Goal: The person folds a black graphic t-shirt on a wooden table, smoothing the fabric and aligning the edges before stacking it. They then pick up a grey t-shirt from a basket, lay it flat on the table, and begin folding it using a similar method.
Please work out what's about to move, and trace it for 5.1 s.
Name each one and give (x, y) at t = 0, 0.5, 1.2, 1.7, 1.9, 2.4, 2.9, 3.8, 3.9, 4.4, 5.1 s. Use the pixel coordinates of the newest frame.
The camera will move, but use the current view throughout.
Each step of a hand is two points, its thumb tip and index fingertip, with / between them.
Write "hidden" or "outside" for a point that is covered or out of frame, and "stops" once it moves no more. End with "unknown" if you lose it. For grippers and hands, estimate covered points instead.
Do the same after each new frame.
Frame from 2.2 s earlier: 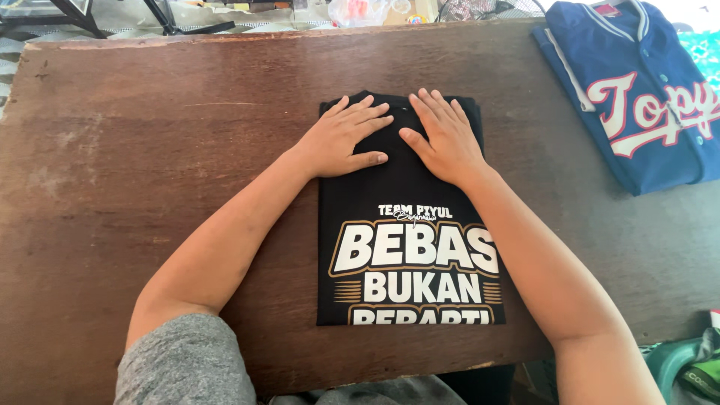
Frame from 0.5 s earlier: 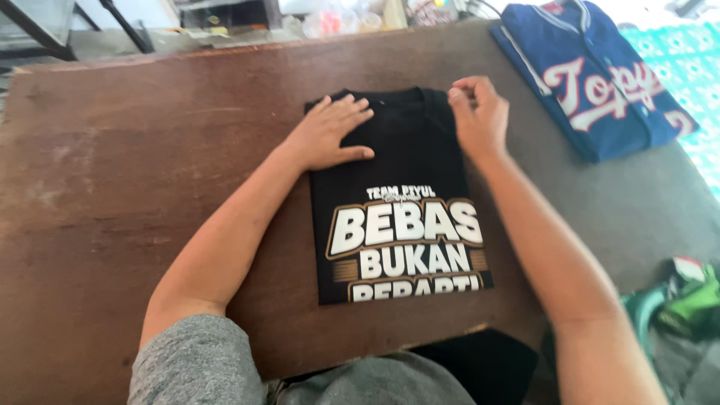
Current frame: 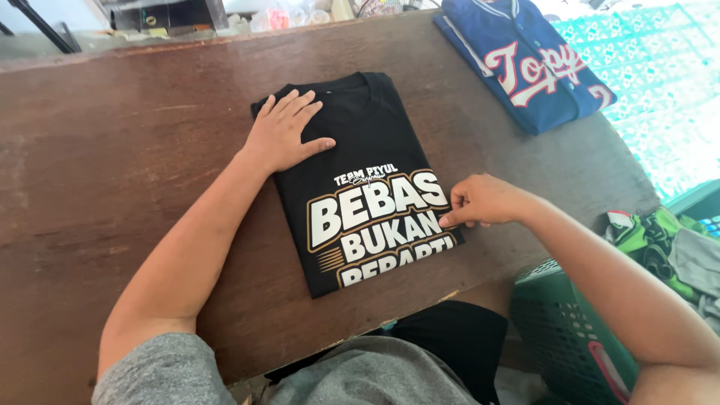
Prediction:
black graphic t-shirt: (356, 183) (405, 163) (398, 159) (394, 172) (411, 163) (519, 45) (508, 68) (535, 63) stops
grey t-shirt: (698, 259) (698, 259) (698, 259) (698, 259) (698, 259) (698, 259) (698, 259) (698, 259) (698, 259) (698, 259) outside
left hand: (331, 145)/(316, 102) (328, 132)/(299, 126) (316, 170)/(283, 162) (324, 184)/(298, 180) (340, 145)/(331, 137) outside (439, 10)/outside (480, 54)/(481, 26) (490, 66)/(487, 38) (528, 92)/(533, 60) (686, 292)/(703, 274)
right hand: (442, 223)/(465, 219) (508, 153)/(523, 156) (491, 169)/(486, 179) (487, 182)/(480, 166) (511, 170)/(501, 152) (593, 84)/(596, 76) (561, 105)/(576, 95) (525, 125)/(572, 88) (516, 133)/(553, 97) (557, 141)/(591, 109) outside

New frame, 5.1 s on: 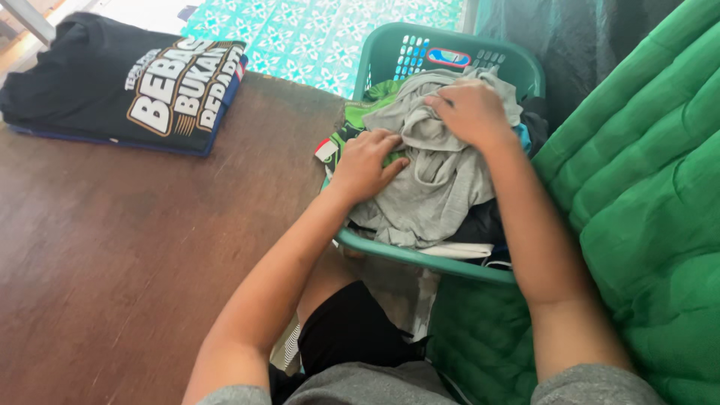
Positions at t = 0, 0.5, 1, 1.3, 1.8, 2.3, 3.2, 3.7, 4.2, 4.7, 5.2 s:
grey t-shirt: (433, 124) (351, 106) (55, 358) outside outside outside outside (22, 403) outside outside outside
left hand: (404, 159)/(398, 135) (347, 163)/(330, 129) outside outside outside outside outside outside outside outside outside
right hand: (428, 102)/(441, 104) (302, 116)/(287, 105) (66, 384)/outside (56, 384)/outside (80, 197)/(59, 185) (24, 365)/outside (1, 371)/(7, 368) outside (14, 311)/outside (39, 358)/(45, 353) (61, 285)/(25, 294)

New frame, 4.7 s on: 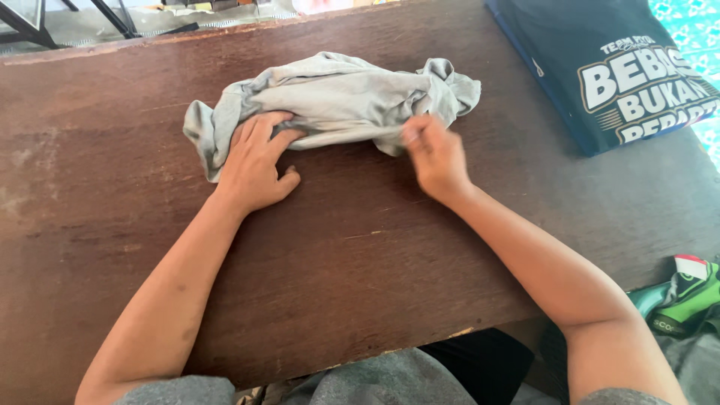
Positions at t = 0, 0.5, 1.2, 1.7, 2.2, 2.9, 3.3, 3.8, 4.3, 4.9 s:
grey t-shirt: (335, 104) (354, 117) (361, 113) (373, 132) (452, 143) (117, 160) (307, 127) (350, 119) (357, 116) (354, 114)
left hand: (292, 167)/(296, 140) (246, 123)/(252, 132) (218, 121)/(226, 111) (296, 164)/(293, 145) (362, 212)/(339, 194) (149, 268)/(121, 260) (319, 195)/(310, 174) (343, 142)/(346, 129) (245, 144)/(221, 115) (275, 159)/(259, 151)
right hand: (405, 134)/(406, 134) (458, 111)/(449, 94) (488, 91)/(477, 85) (448, 99)/(437, 110) (552, 117)/(553, 97) outside (433, 23)/outside (473, 102)/(462, 94) (493, 100)/(500, 74) (518, 93)/(528, 59)

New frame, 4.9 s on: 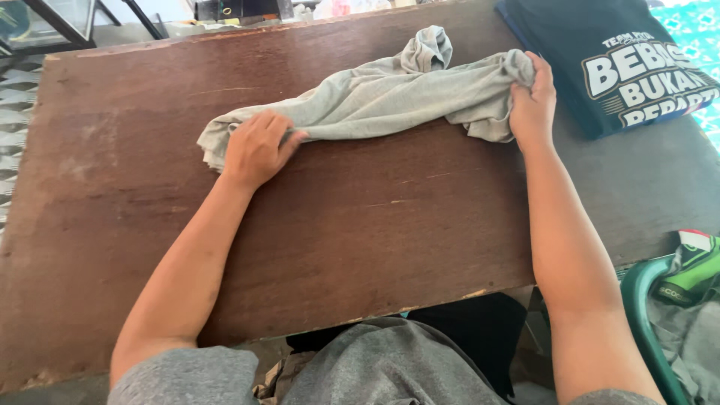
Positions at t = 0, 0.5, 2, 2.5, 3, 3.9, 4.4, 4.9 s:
grey t-shirt: (371, 101) (358, 104) outside (336, 112) (335, 129) (348, 129) (338, 126) (337, 128)
left hand: (301, 138)/(287, 130) (286, 133)/(279, 120) (107, 44)/(96, 42) (170, 212)/(188, 193) (232, 209)/(214, 169) (456, 140)/(460, 108) (454, 142)/(460, 111) (454, 134)/(453, 109)
right hand: (517, 86)/(525, 56) (459, 126)/(489, 99) outside (499, 169)/(522, 144) (521, 161)/(542, 176) (500, 115)/(514, 78) (502, 116)/(527, 96) (511, 113)/(524, 108)

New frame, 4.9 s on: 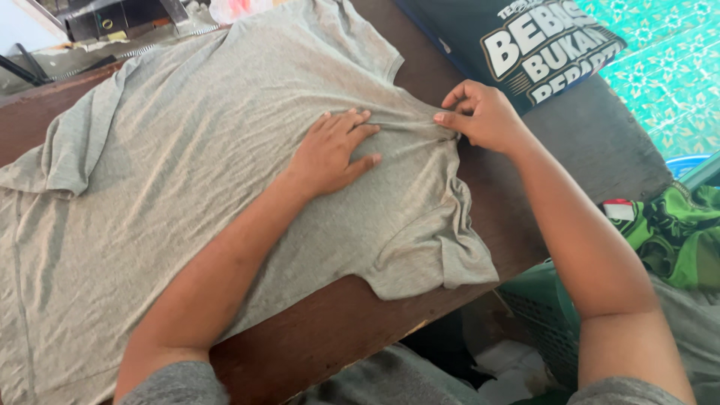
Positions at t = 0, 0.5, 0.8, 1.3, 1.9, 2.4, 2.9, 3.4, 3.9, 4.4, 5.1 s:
grey t-shirt: (231, 186) (249, 170) (252, 167) (257, 171) (252, 171) (229, 177) (255, 191) (228, 207) (219, 200) (226, 207) (314, 297)
left hand: (377, 155)/(372, 125) (404, 42)/(398, 35) (398, 47)/(402, 36) (386, 38)/(384, 29) (405, 45)/(401, 42) (393, 76)/(390, 47) (26, 133)/outside (127, 220)/(109, 200) (91, 361)/(100, 345) (85, 391)/(82, 369) (15, 336)/(47, 305)
right hand: (437, 118)/(450, 108) (445, 129)/(453, 106) (443, 124)/(459, 105) (445, 132)/(463, 120) (418, 122)/(429, 76) (399, 152)/(408, 98) (408, 153)/(414, 98) (419, 170)/(427, 116) (459, 221)/(448, 206) (481, 224)/(471, 199) (517, 134)/(490, 120)

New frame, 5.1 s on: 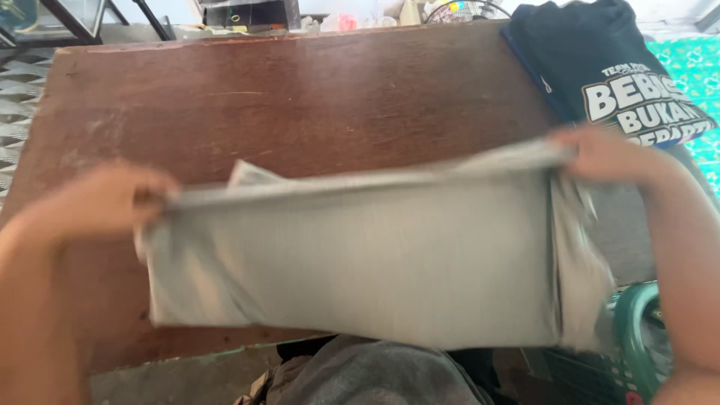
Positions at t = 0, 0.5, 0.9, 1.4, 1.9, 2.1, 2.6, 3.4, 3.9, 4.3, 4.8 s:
grey t-shirt: (371, 253) (358, 167) (347, 242) (346, 183) (340, 179) (342, 185) (342, 192) (332, 178) stops
left hand: (147, 212)/(173, 198) (159, 240)/(179, 234) (143, 123)/(147, 118) (245, 115)/(222, 89) (229, 117)/(203, 94) (226, 122)/(198, 99) (232, 96)/(213, 89) (284, 100)/(267, 75) (367, 103)/(353, 67) stops
right hand: (569, 158)/(547, 145) (582, 218)/(561, 201) (589, 106)/(570, 75) (416, 110)/(436, 79) (410, 109)/(430, 81) (402, 105)/(425, 75) (406, 81)/(415, 57) (377, 109)/(390, 61) (380, 108)/(391, 63) (441, 81)/(450, 56) (437, 89)/(442, 65)

